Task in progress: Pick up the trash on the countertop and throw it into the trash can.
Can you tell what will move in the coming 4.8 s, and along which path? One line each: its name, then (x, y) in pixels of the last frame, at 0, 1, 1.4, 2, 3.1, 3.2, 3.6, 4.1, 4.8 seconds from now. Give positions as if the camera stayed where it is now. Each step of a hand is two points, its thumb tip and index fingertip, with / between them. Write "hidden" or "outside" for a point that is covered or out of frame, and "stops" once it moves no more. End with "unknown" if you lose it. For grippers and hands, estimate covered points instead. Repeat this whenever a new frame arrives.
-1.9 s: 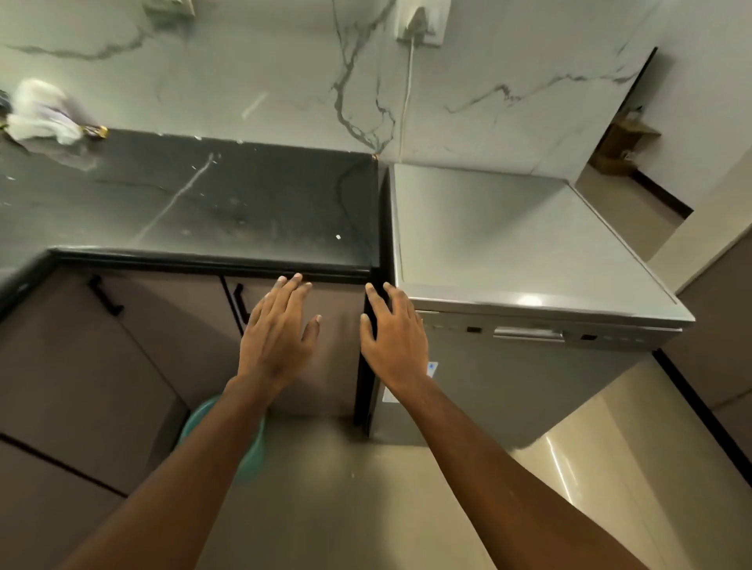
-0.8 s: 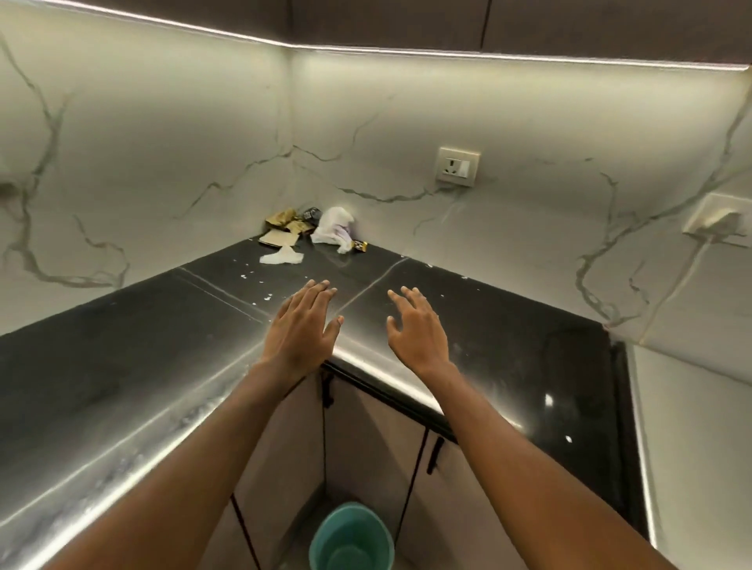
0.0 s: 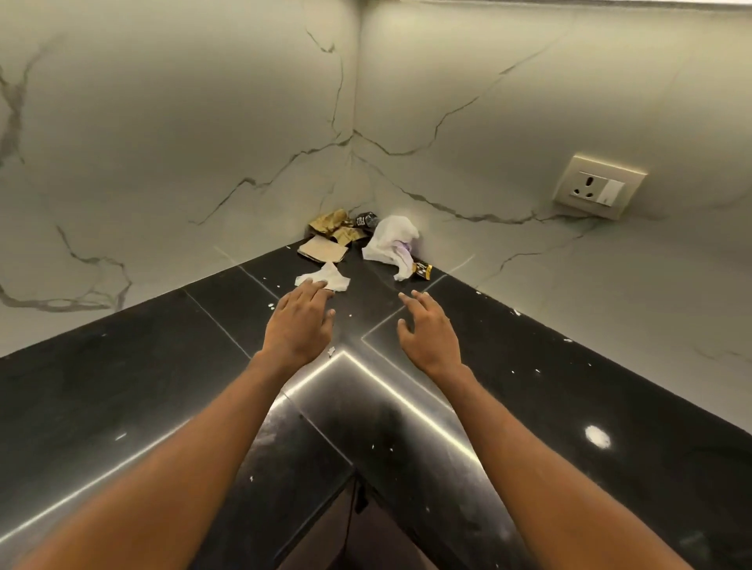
white plastic bag with purple print: (392, 243) (379, 241) (383, 252) (418, 294) outside outside outside outside outside
white tissue: (325, 277) (340, 273) (344, 265) (368, 315) outside outside outside outside hidden
left hand: (332, 309)/(332, 288) (335, 271)/(335, 271) (337, 263)/(347, 263) (364, 329)/(368, 306) outside outside outside outside outside
right hand: (403, 320)/(404, 291) (386, 257)/(390, 241) (403, 252)/(395, 244) (443, 309)/(440, 295) outside outside outside outside outside

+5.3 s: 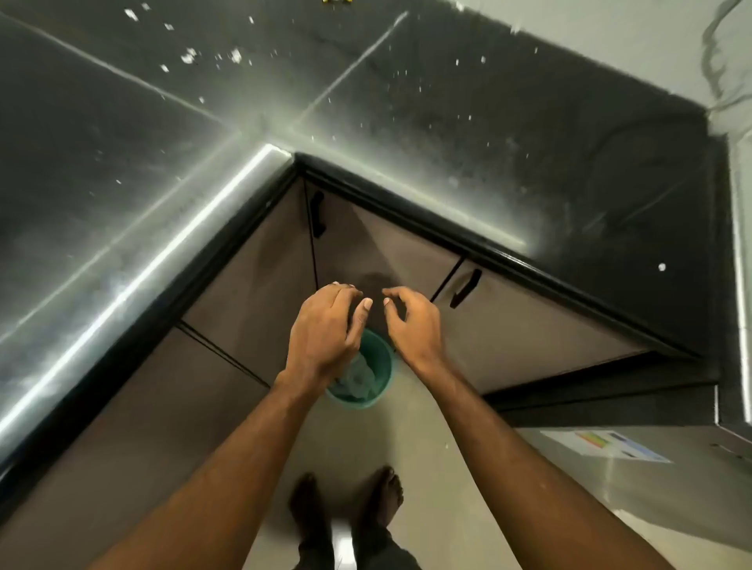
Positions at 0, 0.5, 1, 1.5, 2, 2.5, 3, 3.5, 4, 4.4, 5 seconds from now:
yellow and black wrapper: (337, 2) (337, 2) (337, 2) (337, 2) outside outside outside outside (357, 105) (358, 270) (370, 362)
flat beige foil-lined container: outside outside outside outside outside outside (263, 79) (288, 85) (293, 185) (297, 313) (335, 385)
left hand: (364, 302)/(357, 301) (309, 124)/(300, 120) outside outside outside outside (275, 25)/(259, 20) (284, 27)/(279, 25) (311, 155)/(300, 150) (314, 287)/(303, 307) (340, 365)/(322, 363)
right hand: (388, 300)/(383, 292) (369, 143)/(365, 135) (359, 8)/(355, 2) outside outside outside (331, 23)/(319, 17) (382, 44)/outside (375, 152)/(367, 122) (373, 286)/(372, 269) (383, 372)/(388, 371)

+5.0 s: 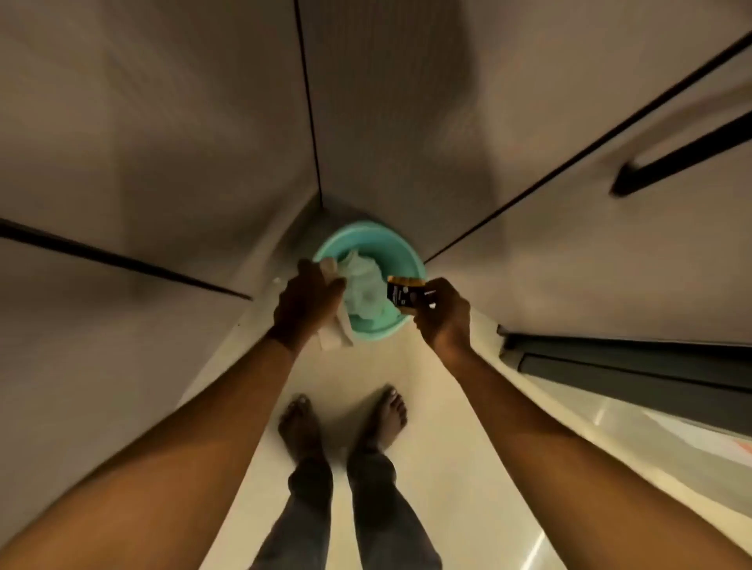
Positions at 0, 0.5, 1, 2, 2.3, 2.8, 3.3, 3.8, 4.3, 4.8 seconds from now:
yellow and black wrapper: (407, 293) (405, 304) (401, 324) stops
flat beige foil-lined container: (334, 308) (351, 290) (344, 301) stops
left hand: (344, 279)/(315, 271) (371, 253)/(326, 249) (361, 278)/(348, 264) unknown
right hand: (414, 297)/(421, 295) (412, 286)/(399, 281) (439, 283)/(431, 279) unknown

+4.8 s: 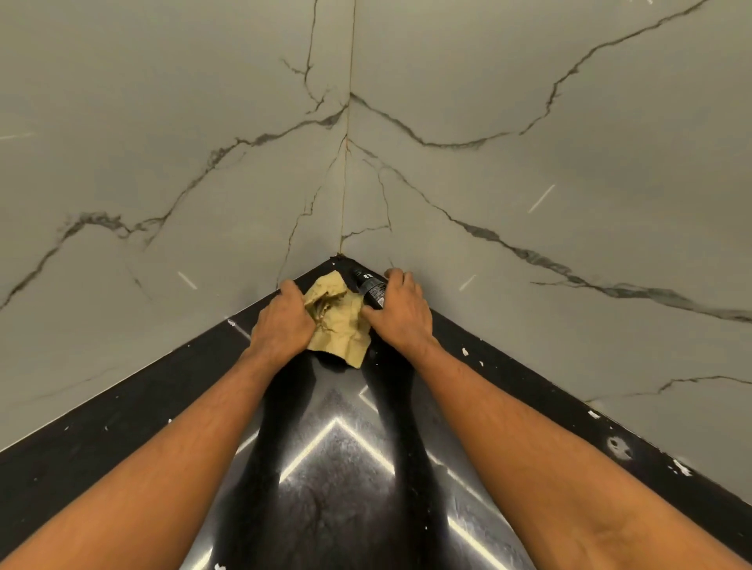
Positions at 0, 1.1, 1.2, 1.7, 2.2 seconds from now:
crumpled brown paper: (336, 317) hidden hidden hidden outside
small dark soda bottle: (374, 290) outside outside hidden outside
right hand: (364, 304)/(387, 275) outside unknown

